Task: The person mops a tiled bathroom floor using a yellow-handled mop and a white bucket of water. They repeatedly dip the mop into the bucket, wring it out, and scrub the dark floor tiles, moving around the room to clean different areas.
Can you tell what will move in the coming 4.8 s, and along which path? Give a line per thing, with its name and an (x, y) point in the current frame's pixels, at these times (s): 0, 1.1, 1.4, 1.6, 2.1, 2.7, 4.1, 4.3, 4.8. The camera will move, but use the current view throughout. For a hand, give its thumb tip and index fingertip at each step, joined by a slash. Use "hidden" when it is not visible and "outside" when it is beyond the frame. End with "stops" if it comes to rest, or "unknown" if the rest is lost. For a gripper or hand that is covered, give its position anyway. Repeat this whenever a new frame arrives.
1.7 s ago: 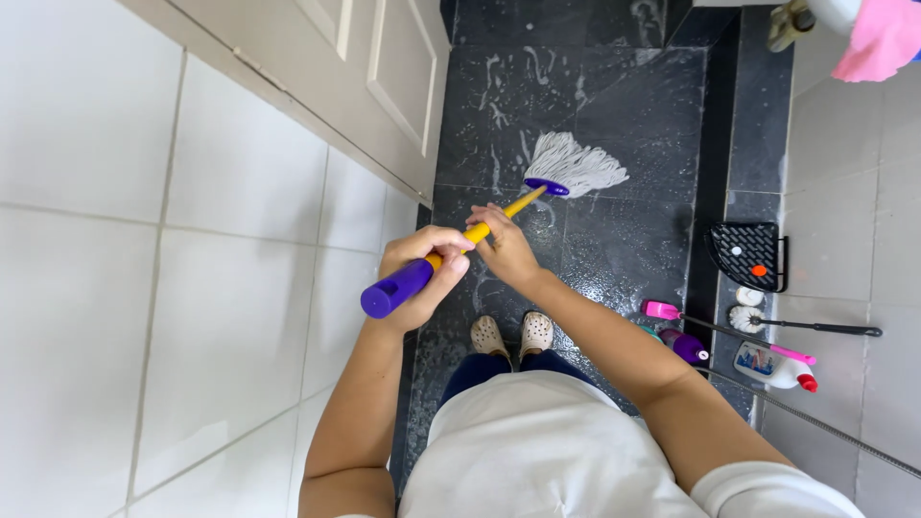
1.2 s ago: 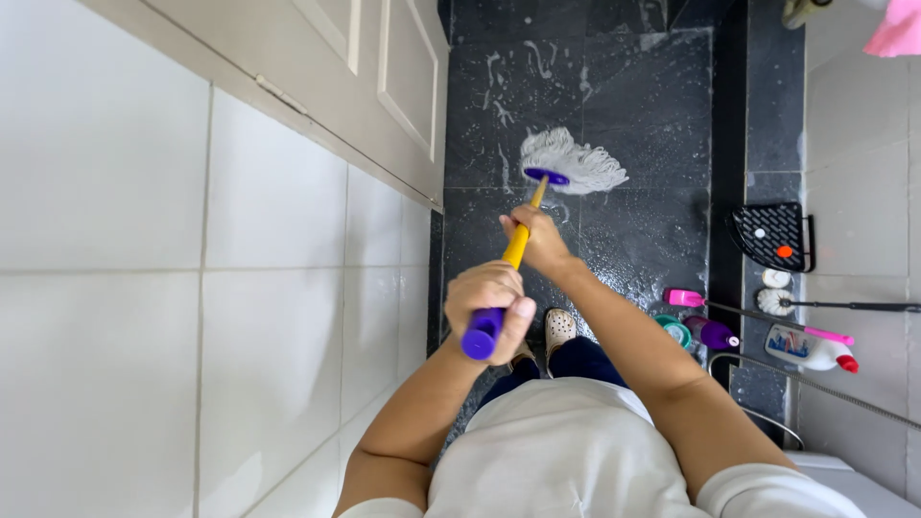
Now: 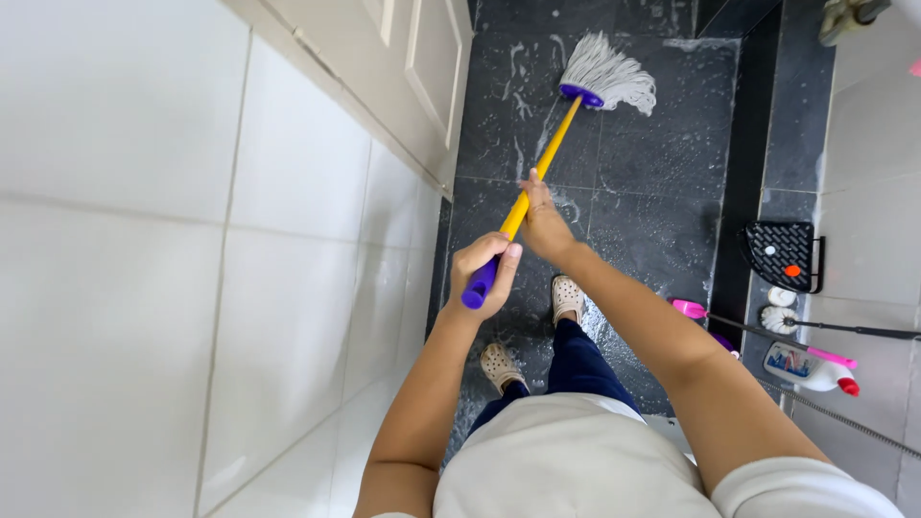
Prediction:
yellow-handled string mop: (544, 161) (497, 141) (530, 87) (547, 61) outside outside outside outside outside
left hand: (515, 245)/(509, 250) (501, 229)/(495, 234) (556, 140)/(549, 145) (578, 110)/(570, 117) outside outside outside outside outside
right hand: (521, 215)/(523, 181) (488, 201)/(483, 185) (530, 163)/(517, 120) (535, 138)/(530, 104) (505, 13)/outside outside outside outside outside

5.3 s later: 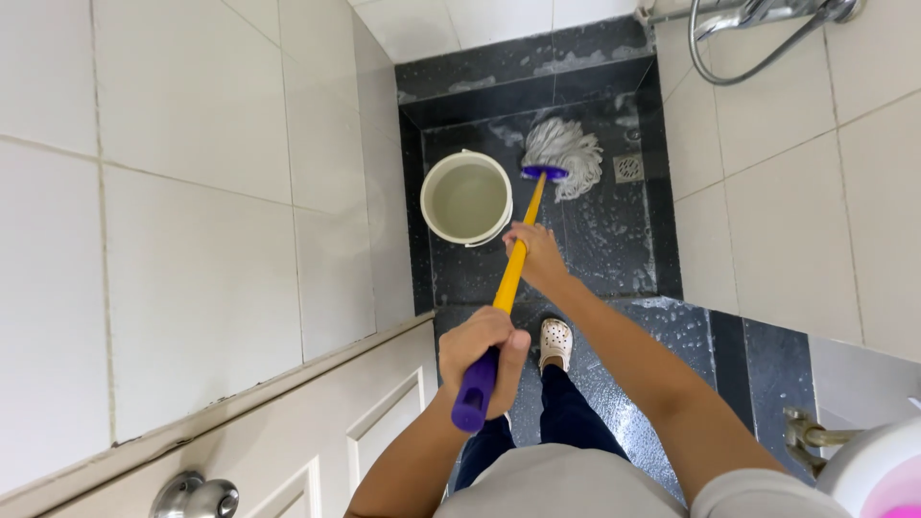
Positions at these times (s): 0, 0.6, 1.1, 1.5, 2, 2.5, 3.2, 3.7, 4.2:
yellow-handled string mop: (530, 216) (530, 229) (535, 165) (514, 193) (472, 135) (396, 118) (420, 144) (411, 179) (365, 146)
left hand: (519, 324)/(511, 331) (537, 250)/(528, 245) (543, 184)/(535, 168) (534, 98)/(520, 55) (480, 142)/(474, 113) (395, 108)/(381, 85) (417, 140)/(411, 135) (422, 179)/(417, 174) (372, 70)/(374, 89)
right hand: (508, 242)/(509, 236) (515, 240)/(513, 228) (531, 179)/(532, 163) (525, 182)/(539, 164) (473, 160)/(467, 148) (400, 139)/(397, 123) (427, 169)/(426, 157) (436, 204)/(433, 187) (358, 112)/(352, 103)

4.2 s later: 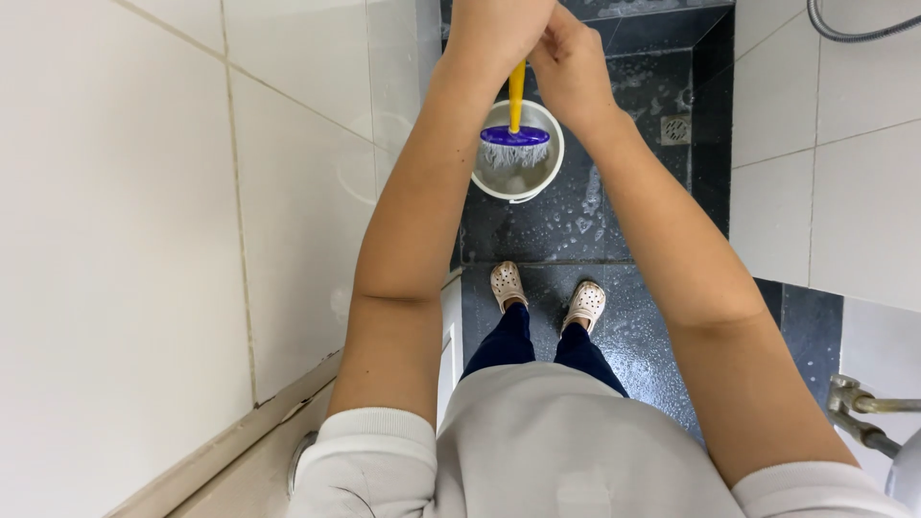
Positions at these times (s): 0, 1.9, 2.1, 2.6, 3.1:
yellow-handled string mop: (517, 79) (515, 103) (509, 101) (533, 102) (596, 84)
left hand: outside/(540, 7) outside/(509, 12) (505, 1)/(504, 17) (552, 98)/(554, 82) outside
right hand: (522, 35)/(518, 22) (524, 99)/(522, 75) (531, 121)/(528, 104) (555, 136)/(555, 123) (570, 96)/(582, 86)

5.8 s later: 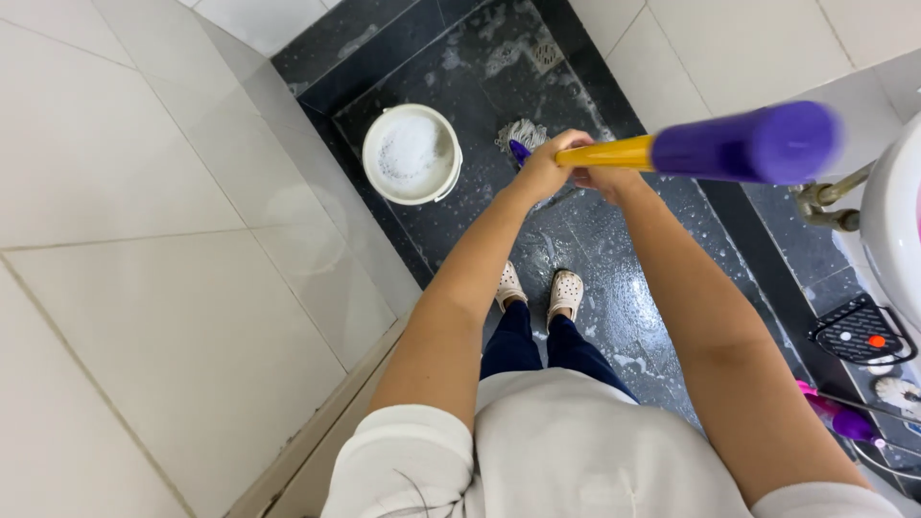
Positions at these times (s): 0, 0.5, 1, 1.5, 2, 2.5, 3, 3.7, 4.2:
yellow-handled string mop: (567, 157) (625, 111) (548, 121) (552, 118) (578, 108) (607, 88) (682, 55) outside outside
left hand: (585, 150)/(592, 139) (659, 103)/(638, 64) (558, 77)/(540, 69) (551, 99)/(532, 91) (586, 60)/(562, 52) (639, 52)/(627, 29) (705, 42)/(693, 25) (755, 0)/outside outside
right hand: (573, 148)/(569, 149) (598, 144)/(587, 139) (611, 166)/(607, 152) (609, 173)/(602, 163) (622, 132)/(613, 119) (615, 132)/(610, 118) (677, 74)/(682, 49) (738, 61)/(757, 26) (757, 31)/outside

